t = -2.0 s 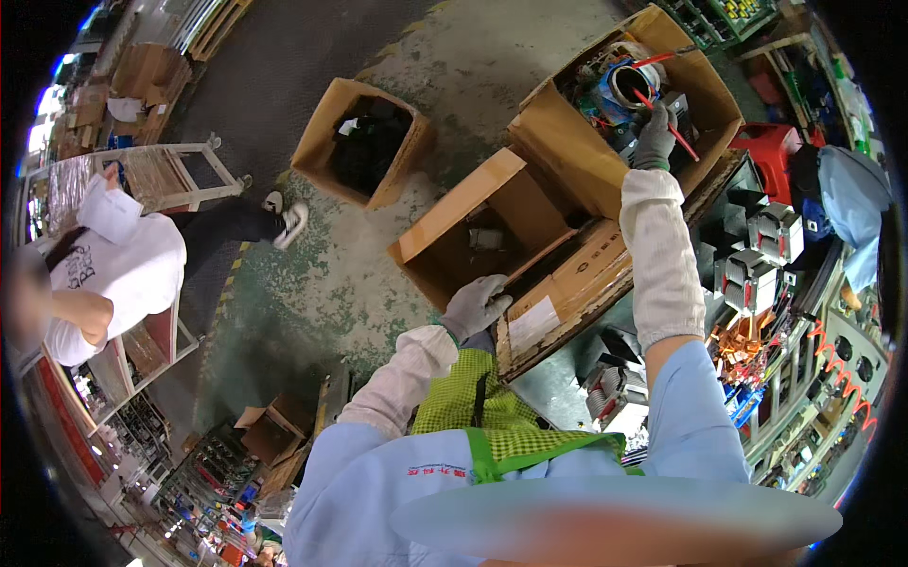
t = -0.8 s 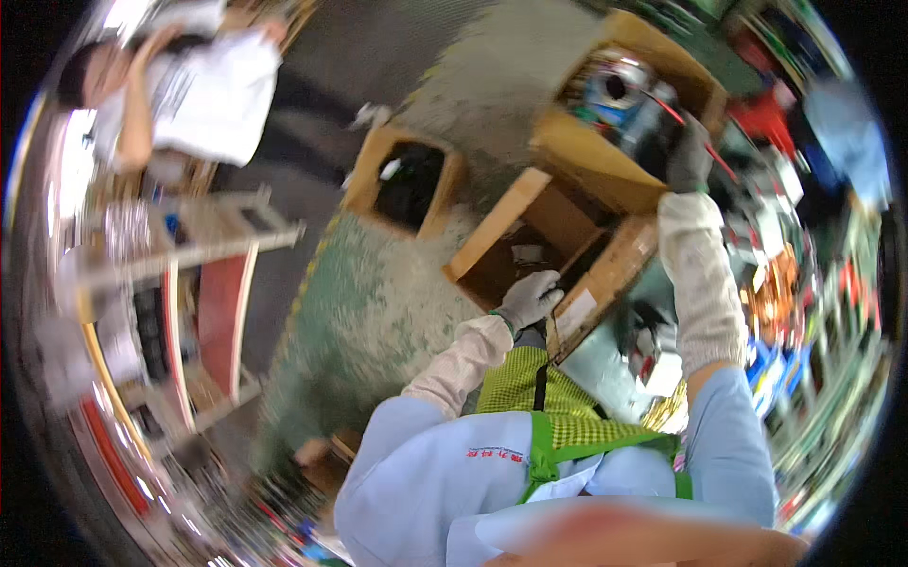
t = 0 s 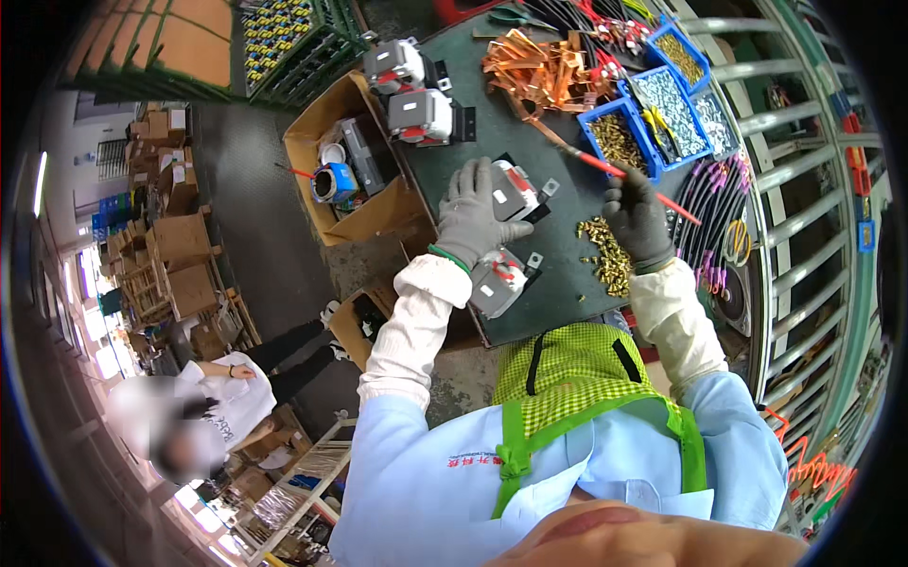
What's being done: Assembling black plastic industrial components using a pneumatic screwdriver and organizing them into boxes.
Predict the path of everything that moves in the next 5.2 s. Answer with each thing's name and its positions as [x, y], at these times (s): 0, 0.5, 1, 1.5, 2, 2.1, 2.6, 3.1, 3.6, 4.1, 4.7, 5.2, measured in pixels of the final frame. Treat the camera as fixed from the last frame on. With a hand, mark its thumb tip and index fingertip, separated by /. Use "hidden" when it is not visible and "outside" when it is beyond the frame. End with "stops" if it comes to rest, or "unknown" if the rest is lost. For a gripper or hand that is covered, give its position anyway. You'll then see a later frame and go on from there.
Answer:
red-handled brush: [610, 170] [591, 188] [582, 185] [579, 180] [583, 182] [583, 183] [610, 207] [594, 212] [596, 204] [620, 218] [574, 260] [586, 255]
grey transformer with black base: [511, 190] [505, 197] [504, 196] [504, 196] [508, 193] [508, 192] [479, 208] [476, 209] [478, 209] [507, 149] [502, 155] [502, 155]
right hand: [631, 168]/[618, 166] [596, 177]/[583, 179] [588, 174]/[576, 177] [589, 171]/[577, 174] [596, 173]/[584, 176] [592, 173]/[580, 176] [615, 195]/[604, 200] [592, 199]/[586, 209] [603, 190]/[594, 198] [631, 206]/[624, 213] [576, 248]/[563, 256] [585, 244]/[570, 253]

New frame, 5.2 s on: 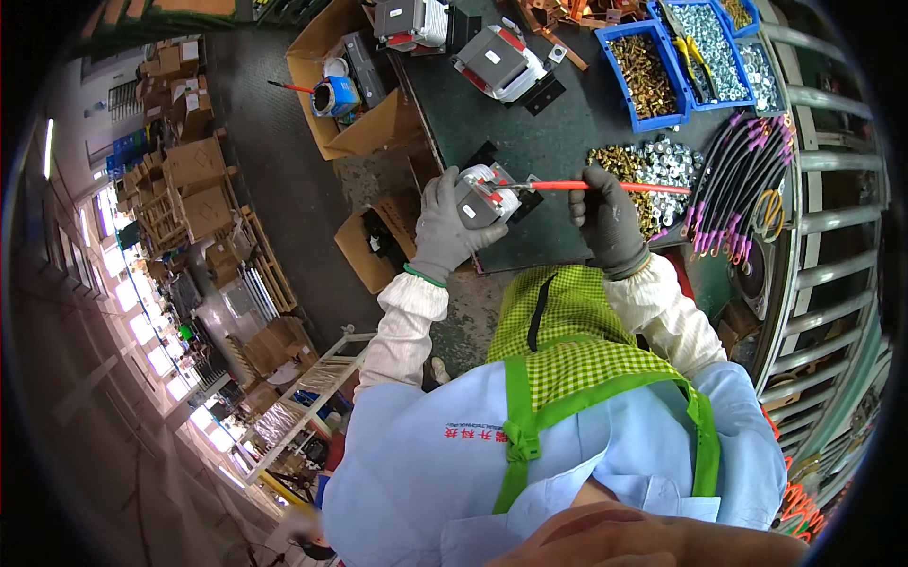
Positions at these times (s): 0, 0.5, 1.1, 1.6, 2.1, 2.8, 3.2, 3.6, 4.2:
red-handled brush: [593, 186] [607, 182] [595, 187] [605, 178] [607, 178] [528, 140] [228, 139] [306, 95] [308, 112]
grey transformer with black base: [484, 198] [492, 193] [477, 207] [476, 208] [477, 207] [508, 175] [488, 192] stops
left hand: [502, 231]/[453, 171] [509, 225]/[466, 169] [490, 241]/[447, 192] [489, 240]/[446, 190] [492, 241]/[449, 190] [535, 194]/[482, 156] [486, 224]/[439, 190] [461, 259]/[442, 241] [431, 214]/[420, 193]
right hand: [593, 173]/[574, 181] [621, 175]/[603, 172] [593, 177]/[584, 181] [611, 165]/[600, 170] [612, 165]/[600, 169] [575, 75]/[543, 32] [288, 110]/[262, 113] [340, 88]/[324, 84] [352, 124]/[339, 112]

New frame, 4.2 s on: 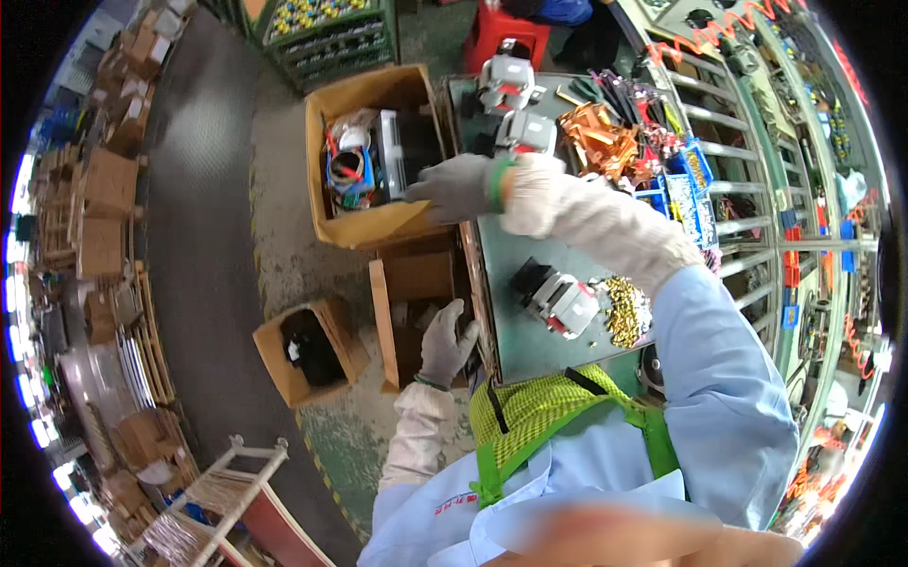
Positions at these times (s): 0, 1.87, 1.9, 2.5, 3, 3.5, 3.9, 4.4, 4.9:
grey transformer with black base: [582, 205] [582, 205] [582, 205] [588, 207] [505, 167] [504, 163] [503, 132] [516, 141] [504, 129]
grey transformer with black base: [526, 136] [554, 124] [553, 125] [557, 125] stops
left hand: [477, 323]/[461, 301] [569, 171]/[529, 134] [573, 195]/[536, 149] [586, 240]/[565, 184] [519, 201]/[475, 155] [521, 185]/[478, 157] [524, 152]/[480, 128] [532, 161]/[489, 135] [514, 160]/[477, 116]
right hand: [436, 209]/[413, 190] [561, 144]/[572, 102] [561, 144]/[572, 101] [571, 146]/[573, 98] stops

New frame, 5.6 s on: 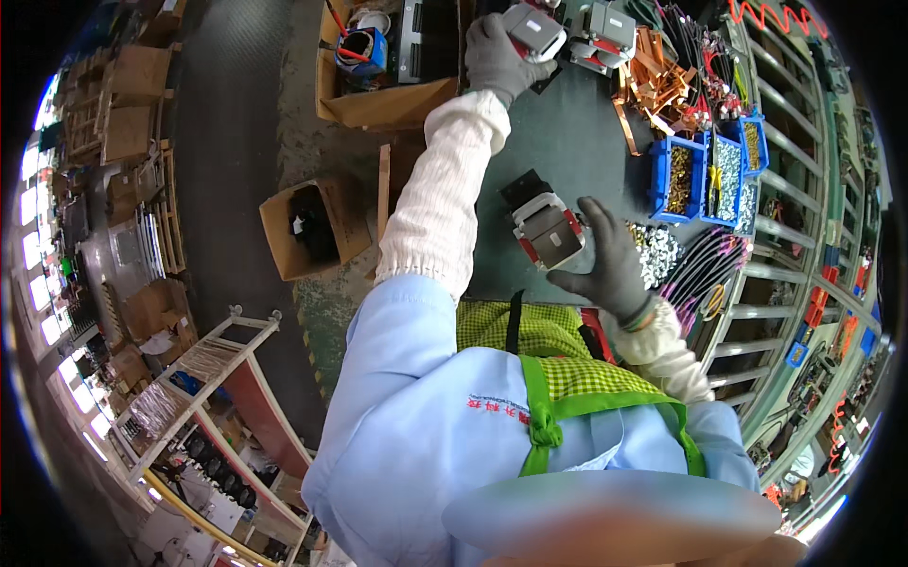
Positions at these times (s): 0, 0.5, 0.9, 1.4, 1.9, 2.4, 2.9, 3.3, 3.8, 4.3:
grey transformer with black base: [533, 33] [536, 42] [528, 49] [528, 49] [528, 49] [528, 49] [523, 58] [534, 39] [535, 30] [535, 30]
grey transformer with black base: [548, 231] [548, 231] [558, 212] [603, 115] [604, 84] [593, 85] [630, 94] stops
left hand: [550, 66]/[500, 21] [563, 74]/[508, 27] [506, 94]/[464, 49] [512, 194]/[499, 171] [487, 238]/[471, 220] [465, 248]/[453, 228] [467, 160]/[457, 139] [514, 30]/[520, 28] [484, 74]/[491, 66] [383, 276]/[384, 270]
right hand: [562, 270]/[591, 198] [539, 278]/[590, 227] [557, 247]/[586, 196] [590, 139]/[637, 110] [577, 108]/[625, 92] [562, 107]/[591, 63] [519, 61]/[565, 31] [514, 35]/[573, 32] [540, 77]/[549, 56] [406, 229]/[414, 212]

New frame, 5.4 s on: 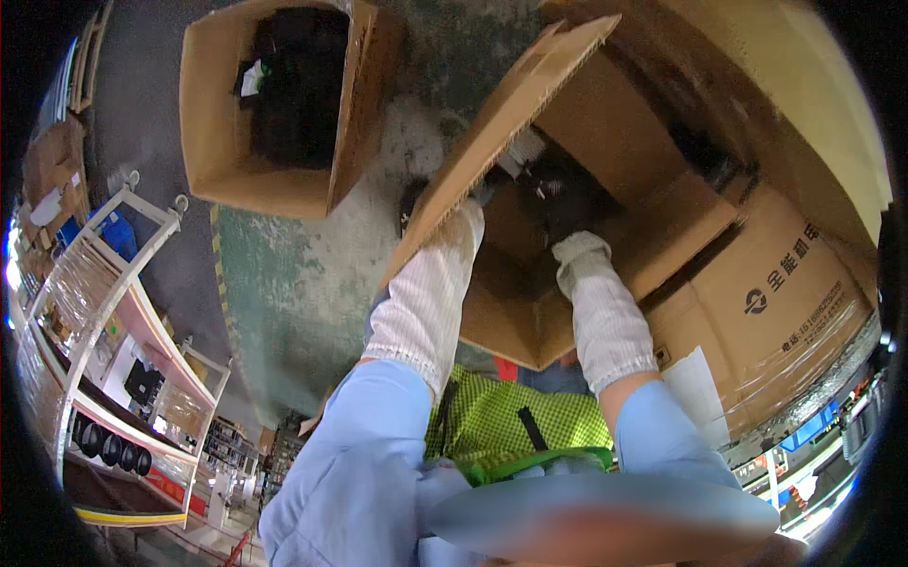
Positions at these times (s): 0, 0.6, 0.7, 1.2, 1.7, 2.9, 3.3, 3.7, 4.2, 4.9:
grey transformer without base: [519, 150] [522, 145] [521, 141] [521, 140] [532, 306] [755, 487] [770, 487] [770, 472] [781, 470] [785, 475]
grey transformer without base: [550, 191] [536, 201] [537, 204] [546, 240] [638, 499] [754, 470] [763, 482] [763, 482] [772, 442] [778, 482]
left hand: [506, 166]/[492, 150] [513, 159]/[505, 145] [512, 157]/[505, 143] [509, 150]/[514, 146] [490, 300]/[501, 302] [752, 458]/[755, 450] [766, 460]/[725, 474] [745, 460]/[782, 403] [766, 445]/[791, 407] [313, 262]/[294, 236]
right hand: [554, 251]/[569, 236] [539, 276]/[541, 272] [540, 283]/[540, 279] [538, 232]/[541, 222] [610, 480]/[658, 421] [743, 450]/[747, 403] [761, 433]/[772, 406] [747, 486]/[786, 482] [752, 445]/[785, 447] [628, 511]/[651, 503]

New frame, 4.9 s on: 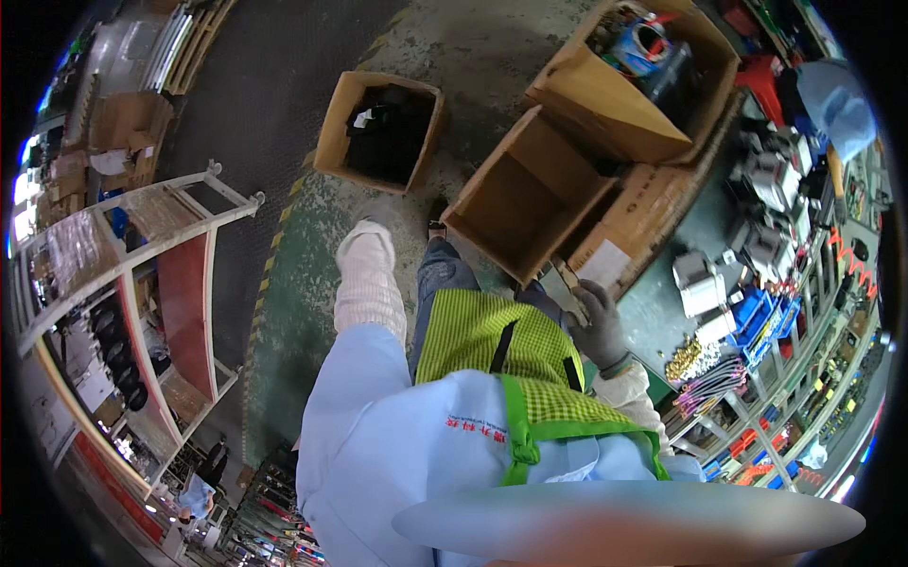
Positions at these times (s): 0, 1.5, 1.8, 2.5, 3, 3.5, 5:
black slotted base plate: hidden [353, 180] [360, 172] [555, 188] [730, 387] [653, 321] hidden
black slotted base plate: hidden [397, 126] [394, 120] [579, 275] [733, 363] [730, 308] hidden
left hand: [393, 189]/[382, 182] [340, 193]/[346, 191] [345, 180]/[350, 180] [513, 199]/[525, 194] [717, 382]/[724, 376] [631, 333]/[635, 328] [650, 332]/[673, 310]
right hand: [572, 317]/[578, 289] [403, 139]/[412, 130] [404, 138]/[414, 125] [586, 313]/[586, 302] [714, 386]/[717, 381] [706, 328]/[716, 316] [572, 463]/[566, 480]

